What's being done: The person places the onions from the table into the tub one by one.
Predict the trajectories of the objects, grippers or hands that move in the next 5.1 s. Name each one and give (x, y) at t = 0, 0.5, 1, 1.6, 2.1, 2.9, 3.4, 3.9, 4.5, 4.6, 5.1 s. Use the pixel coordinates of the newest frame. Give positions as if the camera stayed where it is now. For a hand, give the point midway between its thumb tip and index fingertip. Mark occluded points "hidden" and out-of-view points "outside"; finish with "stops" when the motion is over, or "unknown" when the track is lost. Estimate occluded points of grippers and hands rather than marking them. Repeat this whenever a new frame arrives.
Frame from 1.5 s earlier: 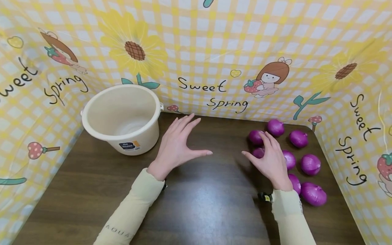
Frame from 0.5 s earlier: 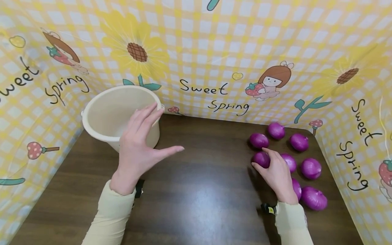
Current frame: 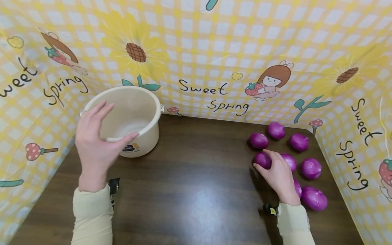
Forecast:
cream plastic tub: (124, 120) (124, 120) (125, 120) (140, 123) (164, 129) (197, 144) (208, 159) stops
left hand: (120, 118) (113, 125) (116, 132) (127, 138) (148, 146) (176, 167) (182, 186) (180, 184) (179, 183) stops

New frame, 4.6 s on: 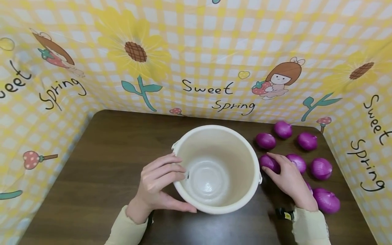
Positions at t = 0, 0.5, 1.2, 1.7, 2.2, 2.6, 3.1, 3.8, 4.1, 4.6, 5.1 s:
purple onion: (269, 164) (269, 164) (268, 163) (268, 160) (268, 156) (269, 154) (272, 151) (273, 147) stops
right hand: (257, 159) (257, 159) (257, 158) (257, 156) (257, 153) (259, 151) (261, 148) stops

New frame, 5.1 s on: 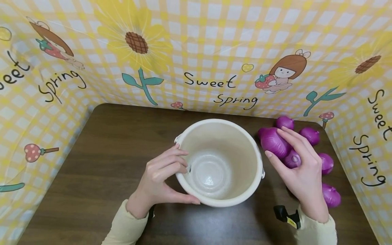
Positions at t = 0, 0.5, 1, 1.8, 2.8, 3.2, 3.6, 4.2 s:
purple onion: (276, 142) (272, 143) (268, 140) (262, 136) (250, 138) (244, 142) (239, 145) (234, 147)
right hand: (264, 140) (261, 141) (258, 139) (252, 136) (241, 139) (235, 142) (230, 145) (223, 147)

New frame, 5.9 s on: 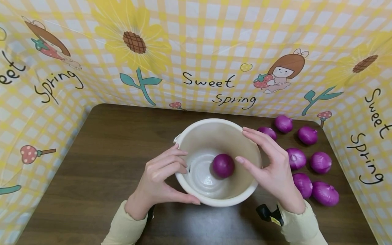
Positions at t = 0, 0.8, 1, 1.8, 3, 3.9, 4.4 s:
right hand: (233, 145) (244, 139) (249, 137) (262, 129) (282, 117) (277, 113) (272, 116)

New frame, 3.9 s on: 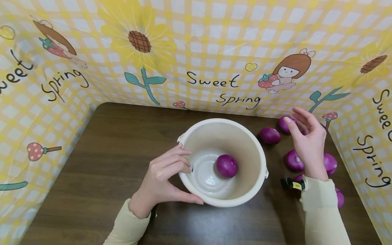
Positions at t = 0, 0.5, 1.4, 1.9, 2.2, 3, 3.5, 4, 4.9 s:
right hand: (282, 113) (276, 116) (267, 123) (266, 127) (265, 127) unknown

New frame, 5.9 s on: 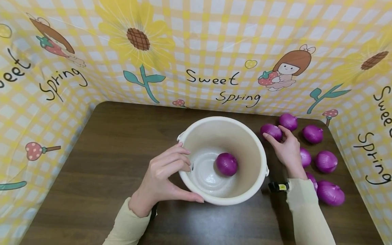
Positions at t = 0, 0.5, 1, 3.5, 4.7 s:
purple onion: (271, 133) (272, 132) (272, 130) (278, 120) (276, 123)
right hand: (265, 129) (266, 127) (266, 126) (271, 119) (268, 123)

